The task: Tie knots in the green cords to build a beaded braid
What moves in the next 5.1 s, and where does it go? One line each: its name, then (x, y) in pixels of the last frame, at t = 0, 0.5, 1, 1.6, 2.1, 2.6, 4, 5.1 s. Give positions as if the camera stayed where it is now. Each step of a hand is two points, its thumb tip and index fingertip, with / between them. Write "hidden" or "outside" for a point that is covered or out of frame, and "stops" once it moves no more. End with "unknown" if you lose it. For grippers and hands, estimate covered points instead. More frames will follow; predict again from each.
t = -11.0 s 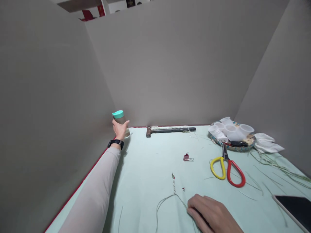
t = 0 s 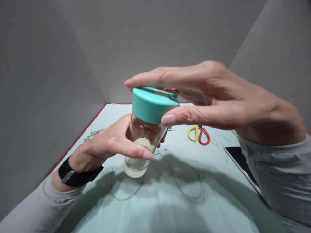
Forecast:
clear bottle with turquoise lid: (146, 135) (146, 125) (152, 120) (153, 118) (152, 119) (150, 120) (114, 99) (117, 102)
left hand: (159, 155)/(163, 135) (168, 132)/(159, 121) (165, 115)/(165, 109) (166, 114)/(164, 108) (165, 112)/(163, 105) (161, 112)/(158, 105) (117, 89)/(114, 87) (139, 120)/(134, 119)
right hand: (157, 106)/(129, 86) (146, 109)/(139, 90) (161, 107)/(149, 89) (153, 101)/(153, 84) (156, 101)/(147, 78) (149, 106)/(148, 91) (203, 186)/(193, 166) (204, 174)/(196, 172)

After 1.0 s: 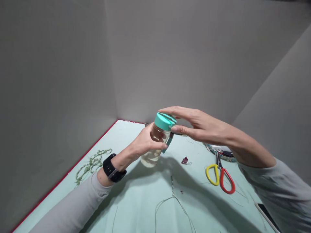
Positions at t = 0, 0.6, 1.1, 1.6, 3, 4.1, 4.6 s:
clear bottle with turquoise lid: (157, 138) (159, 137) (158, 137) (156, 138) (128, 117) (129, 119) (129, 119)
left hand: (170, 136)/(170, 130) (170, 135)/(169, 129) (170, 133)/(169, 127) (166, 133)/(164, 127) (132, 110)/(131, 107) (146, 138)/(141, 136) (185, 202)/(178, 202)
right hand: (166, 127)/(159, 113) (161, 122)/(162, 110) (163, 122)/(158, 105) (157, 125)/(157, 114) (208, 229)/(196, 199) (208, 211)/(199, 207) (195, 218)/(196, 219)

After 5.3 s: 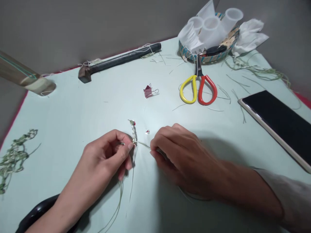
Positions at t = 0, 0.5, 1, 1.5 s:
left hand: (134, 141)/(132, 151) (136, 142)/(134, 143) (137, 142)/(138, 143) unknown
right hand: (155, 148)/(156, 155) (157, 153)/(154, 158) (157, 159)/(155, 175) (154, 165)/(156, 177)

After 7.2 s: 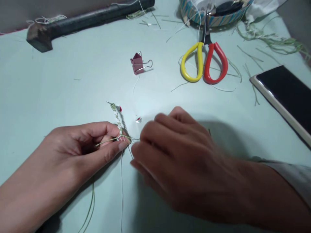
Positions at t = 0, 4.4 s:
left hand: (125, 142)/(118, 151) (121, 134)/(118, 142)
right hand: (138, 154)/(140, 161) (157, 134)/(159, 140)

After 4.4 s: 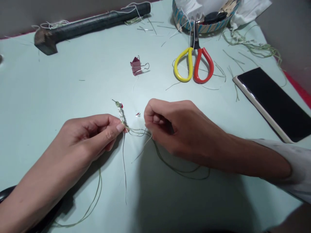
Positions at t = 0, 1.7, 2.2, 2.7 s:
left hand: (123, 126)/(120, 134) (130, 163)/(151, 151) (133, 148)/(151, 125) (129, 144)/(142, 133)
right hand: (154, 125)/(155, 130) (155, 123)/(155, 128) (158, 116)/(155, 124) (160, 118)/(153, 122)

